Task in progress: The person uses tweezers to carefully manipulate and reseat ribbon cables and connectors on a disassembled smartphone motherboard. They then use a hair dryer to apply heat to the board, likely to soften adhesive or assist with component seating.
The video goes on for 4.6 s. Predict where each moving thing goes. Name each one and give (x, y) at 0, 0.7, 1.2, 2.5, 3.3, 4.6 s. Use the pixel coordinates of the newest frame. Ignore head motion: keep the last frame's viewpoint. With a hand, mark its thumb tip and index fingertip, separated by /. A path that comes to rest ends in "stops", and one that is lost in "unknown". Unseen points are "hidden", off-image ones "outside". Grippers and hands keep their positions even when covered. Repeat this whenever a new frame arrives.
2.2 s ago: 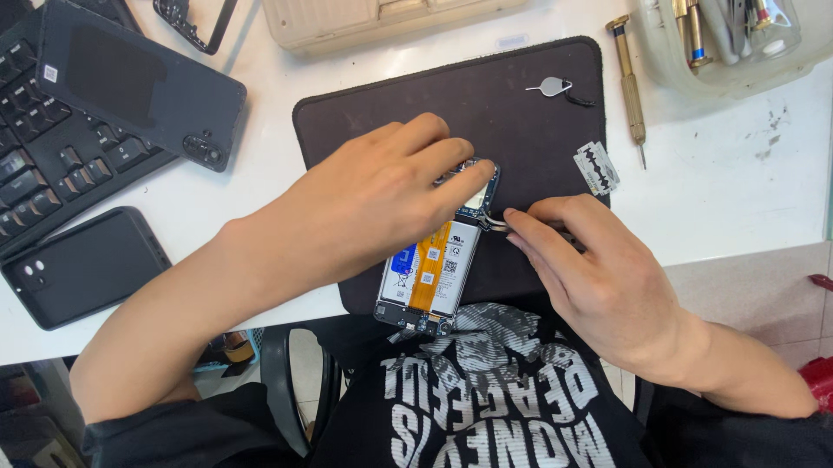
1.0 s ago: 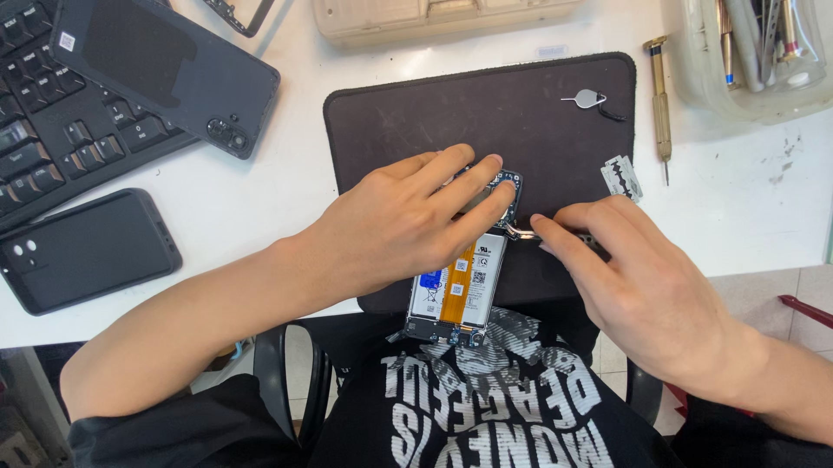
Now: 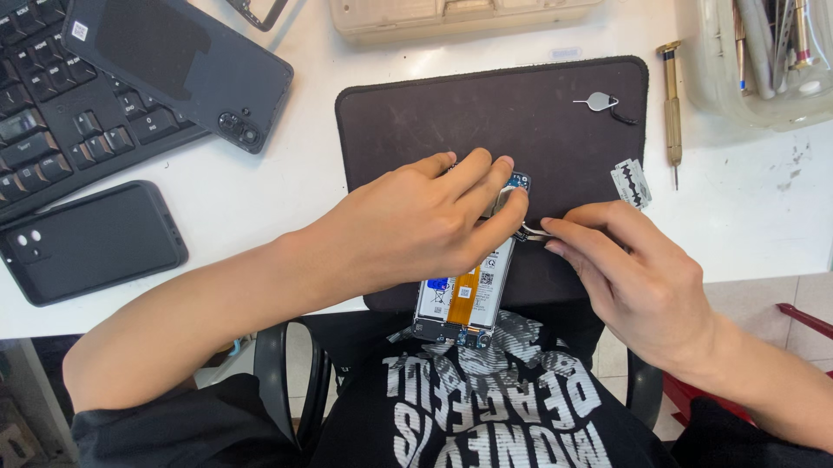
curved metal tweezers: (557, 238) (587, 243) hidden hidden (587, 236) (574, 234)
left hand: (460, 220)/(509, 182) (497, 203)/(544, 162) (496, 190)/(546, 167) (496, 191)/(553, 168) (465, 206)/(565, 133) (431, 271)/(444, 261)
right hand: (553, 251)/(552, 222) (553, 252)/(552, 226) (553, 259)/(553, 232) (538, 259)/(542, 239) (569, 241)/(568, 218) (559, 250)/(552, 219)

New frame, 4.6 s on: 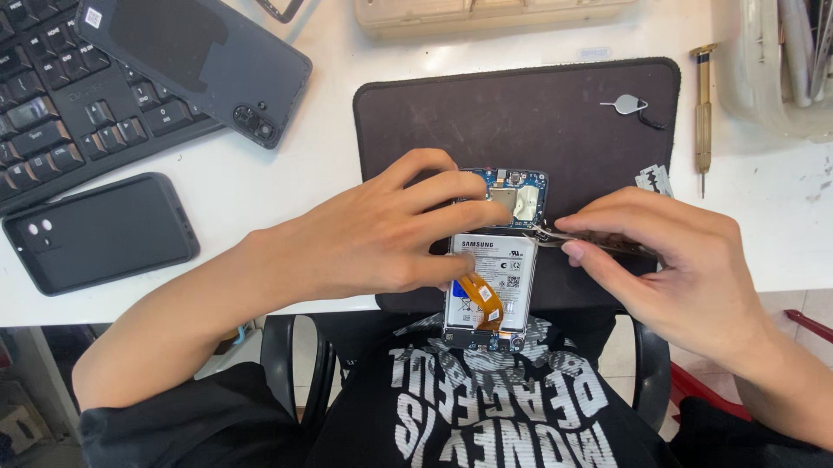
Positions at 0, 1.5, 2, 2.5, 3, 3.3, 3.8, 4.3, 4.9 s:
disassembled smartphone with exposed battery and board: (496, 259) (523, 229) (519, 224) (463, 216) (464, 201) (444, 173) stops
curved metal tweezers: (588, 239) (606, 205) (608, 173) (623, 229) (605, 222) (597, 223) (551, 217) (553, 218) (550, 212)
left hand: (441, 272)/(455, 262) (453, 264)/(479, 237) (568, 360)/(586, 251) (396, 329)/(447, 301) (456, 261)/(480, 170) (456, 247)/(493, 217) (458, 248)/(489, 222) (462, 251)/(493, 224) (467, 248)/(495, 225)
right hand: (572, 254)/(567, 222) (588, 210)/(586, 178) (607, 181)/(602, 160) (608, 244)/(602, 214) (595, 234)/(589, 206) (583, 234)/(582, 205) (561, 229)/(547, 207) (570, 234)/(554, 216) (564, 225)/(559, 212)

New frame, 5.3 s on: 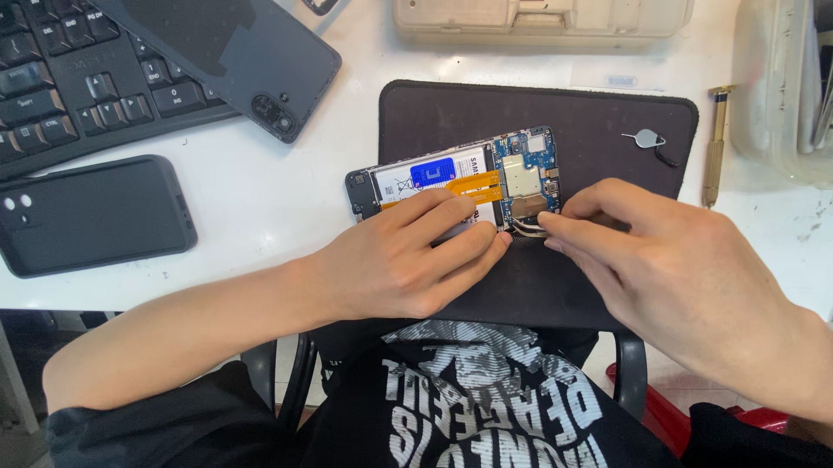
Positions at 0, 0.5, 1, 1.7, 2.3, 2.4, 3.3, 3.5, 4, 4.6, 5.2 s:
disassembled smartphone with exposed battery and board: (456, 186) (454, 186) (453, 185) (453, 186) (453, 184) (454, 186) (480, 238) (478, 247) (468, 247) (475, 250) (481, 250)
curved metal tweezers: (545, 233) (543, 240) (550, 233) (553, 241) (541, 242) (544, 243) (598, 245) (595, 243) (593, 238) (572, 241) (573, 235)
left hand: (464, 257)/(499, 234) (465, 257)/(498, 233) (461, 254)/(496, 234) (460, 254)/(498, 234) (459, 255)/(496, 235) (460, 256)/(495, 236) (517, 270)/(503, 144) (490, 290)/(539, 154) (410, 290)/(517, 173) (418, 293)/(519, 177) (429, 297)/(524, 177)
right hand: (565, 259)/(552, 226) (555, 267)/(552, 232) (555, 255)/(555, 226) (546, 258)/(546, 231) (549, 259)/(548, 229) (539, 262)/(547, 234) (577, 248)/(574, 221) (578, 249)/(578, 224) (567, 240)/(566, 222) (552, 246)/(564, 231) (554, 236)/(568, 228)

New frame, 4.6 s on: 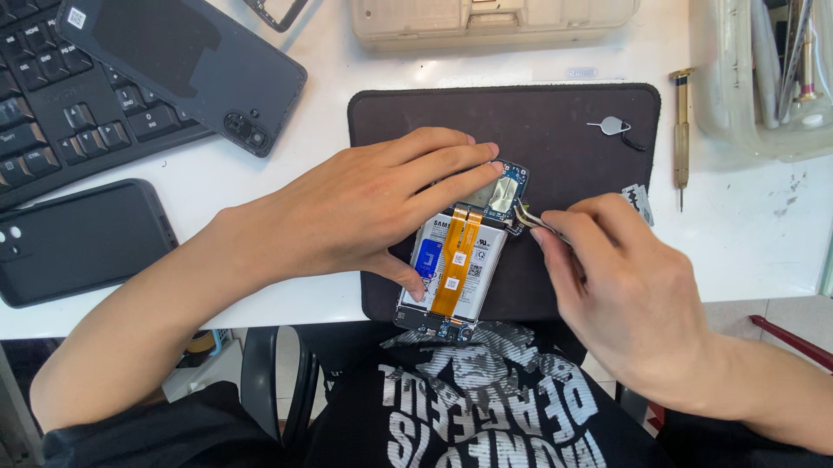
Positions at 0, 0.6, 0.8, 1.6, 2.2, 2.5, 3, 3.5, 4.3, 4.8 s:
disassembled smartphone with exposed battery and board: (461, 248) (466, 248) (465, 249) (466, 248) (466, 248) (466, 249) (474, 251) (485, 250) (491, 246) (494, 249)
curved metal tweezers: (556, 233) (557, 227) (557, 228) (563, 221) (561, 208) (558, 218) (580, 220) (599, 261) (567, 276) (562, 234)
left hand: (409, 296)/(497, 173) (420, 299)/(501, 173) (419, 299)/(499, 174) (419, 298)/(498, 171) (422, 297)/(497, 169) (422, 298)/(497, 168) (429, 303)/(498, 160) (447, 323)/(502, 156) (461, 305)/(449, 267) (437, 318)/(454, 259)
right hand: (537, 239)/(548, 224) (538, 229)/(551, 220) (538, 232)/(552, 220) (542, 222)/(556, 210) (548, 215)/(559, 218) (539, 227)/(548, 212) (562, 230)/(576, 217) (576, 257)/(573, 234) (535, 289)/(521, 273) (547, 245)/(538, 219)

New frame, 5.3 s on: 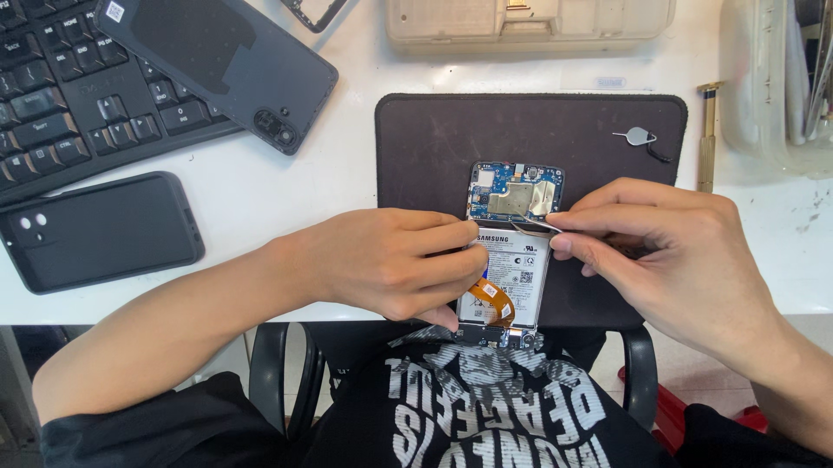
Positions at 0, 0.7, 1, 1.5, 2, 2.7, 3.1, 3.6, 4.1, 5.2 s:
curved metal tweezers: (573, 234) (546, 239) (549, 232) (559, 249) (543, 238) (540, 229) (540, 225) (559, 228) (559, 230) (567, 237)
left hand: (451, 322)/(464, 265) (443, 322)/(459, 269) (438, 319)/(459, 271) (440, 319)/(458, 272) (441, 319)/(459, 266) (459, 283)/(468, 263) (462, 283)/(470, 264) (469, 205)/(502, 184) (468, 205)/(524, 157) (467, 212)/(540, 144)
right hand: (567, 244)/(553, 225) (549, 261)/(547, 229) (554, 248)/(553, 223) (554, 261)/(545, 229) (539, 251)/(545, 226) (533, 235)/(543, 218) (534, 229)/(544, 213) (535, 234)/(546, 215) (537, 235)/(548, 214) (547, 242)/(554, 221)

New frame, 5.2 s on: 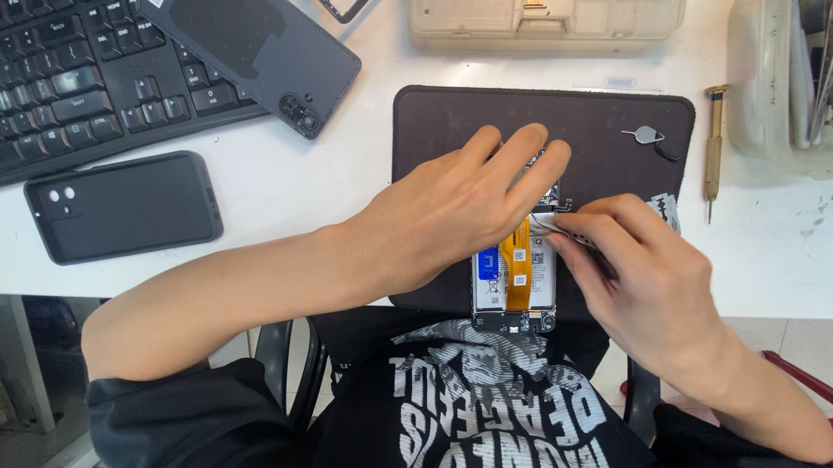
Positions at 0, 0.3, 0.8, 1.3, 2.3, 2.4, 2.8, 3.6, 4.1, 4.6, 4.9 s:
curved metal tweezers: (573, 235) (613, 210) (550, 240) (584, 231) (583, 216) (585, 215) (585, 211) (563, 215) (562, 220) (566, 231) (589, 242)
left hand: (475, 207)/(550, 141) (483, 204)/(553, 133) (471, 242)/(536, 136) (478, 251)/(539, 146) (464, 291)/(488, 262) (463, 287)/(486, 260) (468, 292)/(486, 267) (458, 291)/(487, 258) (468, 294)/(486, 264) (463, 300)/(482, 265) (471, 300)/(486, 268)
right hand: (553, 239)/(561, 218) (604, 216)/(617, 197) (525, 241)/(529, 219) (563, 235)/(561, 210) (568, 226)/(561, 209) (565, 221)/(567, 213) (571, 218)/(560, 205) (559, 230)/(560, 208) (564, 234)/(560, 215) (546, 241)/(538, 218) (566, 254)/(558, 222)

